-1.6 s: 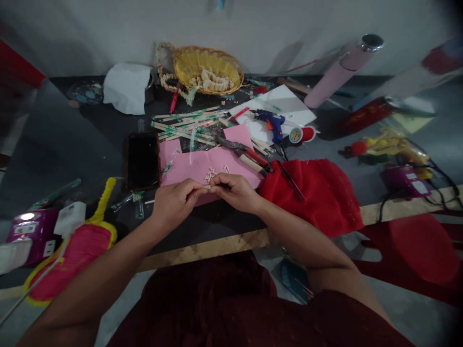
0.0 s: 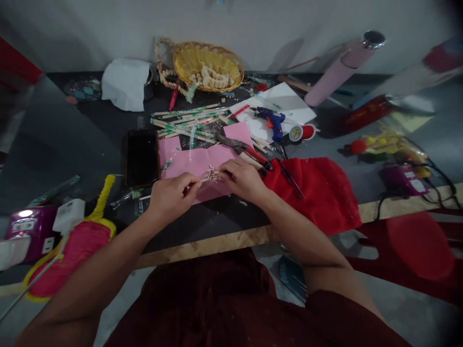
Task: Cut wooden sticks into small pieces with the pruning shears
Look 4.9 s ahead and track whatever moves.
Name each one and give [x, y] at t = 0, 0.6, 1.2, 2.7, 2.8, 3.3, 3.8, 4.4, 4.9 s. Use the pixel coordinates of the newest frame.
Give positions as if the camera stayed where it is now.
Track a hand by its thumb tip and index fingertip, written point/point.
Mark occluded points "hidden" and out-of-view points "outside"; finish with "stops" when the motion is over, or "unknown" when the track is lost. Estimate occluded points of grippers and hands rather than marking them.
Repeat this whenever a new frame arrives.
pruning shears with red and white handles: [242, 147] [243, 147] [272, 111] [210, 168] [210, 167] [209, 167] [211, 170] stops
thin wooden stick: [202, 180] [203, 183] [202, 182] [183, 171] [183, 171] [183, 172] [184, 173] [188, 183] [187, 173]
left hand: [198, 184]/[197, 184] [200, 185]/[199, 184] [199, 185]/[198, 184] [187, 168]/[188, 171] [188, 169]/[188, 172] [189, 170]/[189, 174] [190, 171]/[190, 177] [195, 180]/[194, 183] [192, 172]/[190, 177]
right hand: [219, 175]/[216, 175] [245, 155]/[248, 155] [259, 138]/[264, 140] [224, 182]/[212, 172] [223, 182]/[212, 172] [223, 182]/[213, 174] [226, 182]/[211, 159] stops

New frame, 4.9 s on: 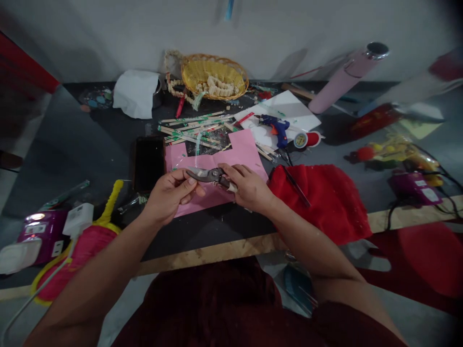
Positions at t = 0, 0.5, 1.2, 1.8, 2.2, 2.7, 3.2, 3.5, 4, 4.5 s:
pruning shears with red and white handles: [219, 176] [224, 172] [225, 173] [224, 172] [225, 173] [226, 174] [226, 176] [226, 173] [227, 173] [250, 147]
left hand: [200, 179]/[197, 184] [196, 180]/[194, 185] [202, 183]/[194, 189] [201, 178]/[195, 185] [201, 181]/[196, 187] [204, 184]/[197, 191] [205, 187]/[199, 193] [201, 182]/[201, 185] [204, 184]/[202, 193] [204, 182]/[203, 183]
right hand: [233, 186]/[220, 166] [236, 183]/[223, 160] [237, 183]/[222, 161] [235, 181]/[224, 162] [239, 183]/[225, 160] [238, 182]/[225, 160] [237, 182]/[223, 164] [240, 184]/[225, 161] [236, 182]/[224, 161] [244, 162]/[254, 141]

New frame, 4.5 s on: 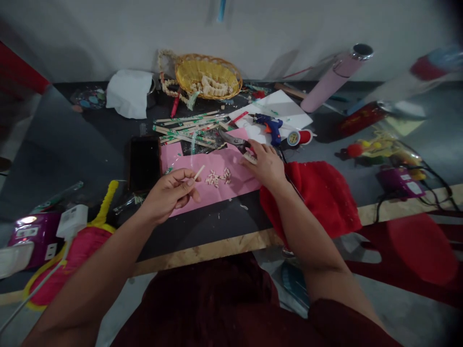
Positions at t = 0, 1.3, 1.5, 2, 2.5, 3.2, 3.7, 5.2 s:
pruning shears with red and white handles: [244, 146] [242, 151] [242, 151] [242, 151] [242, 151] [244, 149] [266, 126] [211, 174]
thin wooden stick: [197, 175] [209, 200] [209, 202] [210, 206] [209, 201] [204, 184] [199, 181] [189, 178]
left hand: [199, 180]/[198, 181] [205, 202]/[203, 206] [205, 204]/[204, 210] [207, 207]/[205, 215] [207, 203]/[203, 209] [201, 188]/[202, 190] [202, 187]/[202, 186] [192, 177]/[194, 176]
right hand: [239, 160]/[248, 140] [212, 206]/[213, 215] [215, 208]/[210, 217] [215, 211]/[210, 222] [214, 208]/[212, 216] [241, 162]/[248, 159] [258, 151]/[262, 149] [227, 188]/[216, 177]

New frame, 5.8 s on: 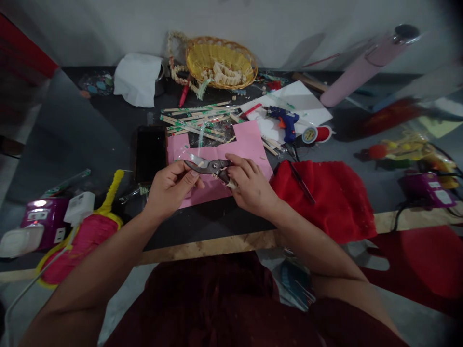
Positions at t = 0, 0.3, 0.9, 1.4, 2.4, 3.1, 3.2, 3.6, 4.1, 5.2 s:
pruning shears with red and white handles: [218, 169] [221, 172] [221, 173] [222, 172] [223, 174] [224, 177] [224, 176] [239, 159] [254, 144] [259, 144]
thin wooden stick: [195, 173] [196, 174] [195, 177] [196, 175] [196, 178] [199, 186] [198, 185] [184, 178] [208, 180] [206, 184]
left hand: [200, 171]/[201, 177] [201, 174]/[202, 181] [202, 175]/[202, 182] [204, 173]/[204, 180] [207, 180]/[202, 186] [207, 185]/[203, 192] [207, 183]/[202, 191] [193, 176]/[193, 187] [211, 181]/[210, 189] [209, 185]/[207, 188]
right hand: [232, 184]/[223, 170] [231, 186]/[223, 158] [235, 186]/[221, 159] [236, 182]/[222, 161] [235, 182]/[221, 160] [237, 183]/[220, 163] [238, 181]/[221, 163] [246, 168]/[240, 145] [250, 154]/[256, 143] [235, 180]/[228, 188]

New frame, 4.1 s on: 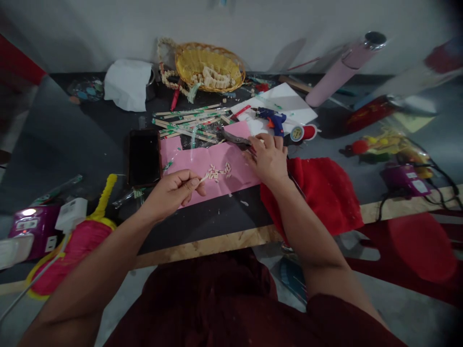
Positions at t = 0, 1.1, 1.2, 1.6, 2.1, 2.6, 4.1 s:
left hand: [203, 181]/[203, 189] [202, 185]/[200, 188] [202, 184]/[200, 187] [202, 182]/[203, 179] stops
right hand: [241, 154]/[247, 143] [227, 179]/[220, 187] [227, 172]/[222, 173] [233, 165]/[222, 159] [235, 162]/[227, 161] [230, 170]/[220, 168] [219, 179]/[216, 179]

